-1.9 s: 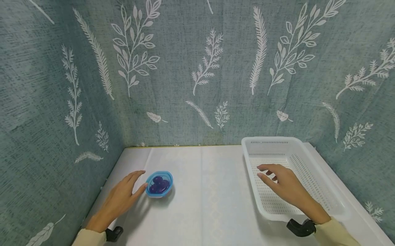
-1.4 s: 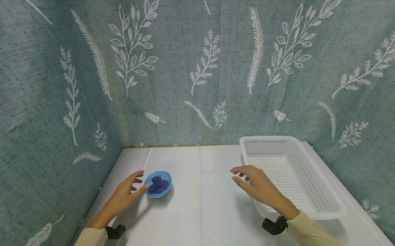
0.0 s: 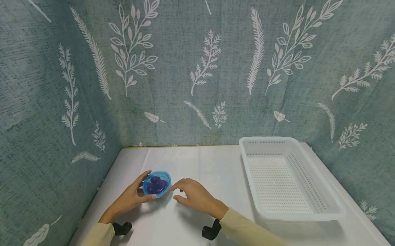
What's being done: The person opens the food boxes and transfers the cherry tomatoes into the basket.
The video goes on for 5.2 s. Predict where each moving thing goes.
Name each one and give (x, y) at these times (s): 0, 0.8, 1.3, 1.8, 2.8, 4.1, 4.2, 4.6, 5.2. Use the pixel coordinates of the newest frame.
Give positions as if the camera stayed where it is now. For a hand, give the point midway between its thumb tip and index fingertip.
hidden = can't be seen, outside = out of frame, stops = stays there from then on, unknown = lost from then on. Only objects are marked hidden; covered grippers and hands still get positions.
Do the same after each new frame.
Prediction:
right hand: (168, 192) (156, 196) (155, 195) (156, 192) stops

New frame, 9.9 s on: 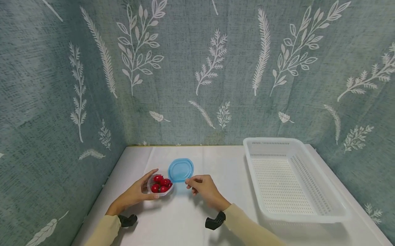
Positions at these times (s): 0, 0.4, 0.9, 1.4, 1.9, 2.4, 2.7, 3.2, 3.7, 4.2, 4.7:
blue plastic lid: (181, 170) (192, 167) (202, 167) (203, 169) stops
right hand: (181, 182) (192, 178) (200, 176) (201, 178) (206, 179) (197, 174) (187, 178) (172, 180) (163, 183) (158, 183) (158, 182)

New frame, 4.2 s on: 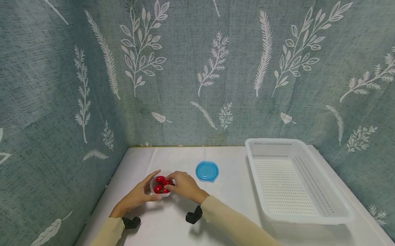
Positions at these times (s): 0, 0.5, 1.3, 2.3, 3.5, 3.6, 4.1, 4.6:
red cherry tomato: (166, 182) (166, 182) (164, 182) (167, 179) (201, 164) (205, 163) (224, 158) (241, 156)
right hand: (161, 183) (160, 183) (159, 184) (160, 180) (194, 165) (198, 164) (217, 160) (234, 157)

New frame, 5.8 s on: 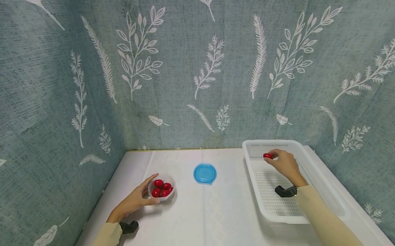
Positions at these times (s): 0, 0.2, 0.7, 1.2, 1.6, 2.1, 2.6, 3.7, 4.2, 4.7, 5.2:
red cherry tomato: (268, 156) (271, 156) (272, 172) stops
right hand: (260, 157) (263, 157) (265, 156) (252, 156) (234, 158) (213, 162) (194, 170) (167, 188) (162, 190) (159, 191) (158, 194)

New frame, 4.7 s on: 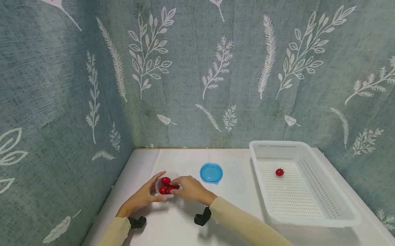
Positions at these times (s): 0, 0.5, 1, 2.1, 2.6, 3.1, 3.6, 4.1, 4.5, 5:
red cherry tomato: (174, 187) (174, 186) (174, 186) (175, 184) (183, 179) (192, 171) (207, 164) (225, 157) (238, 157) (252, 156)
right hand: (166, 188) (166, 191) (165, 190) (169, 185) (176, 180) (186, 172) (200, 165) (218, 159) (231, 158) (245, 158)

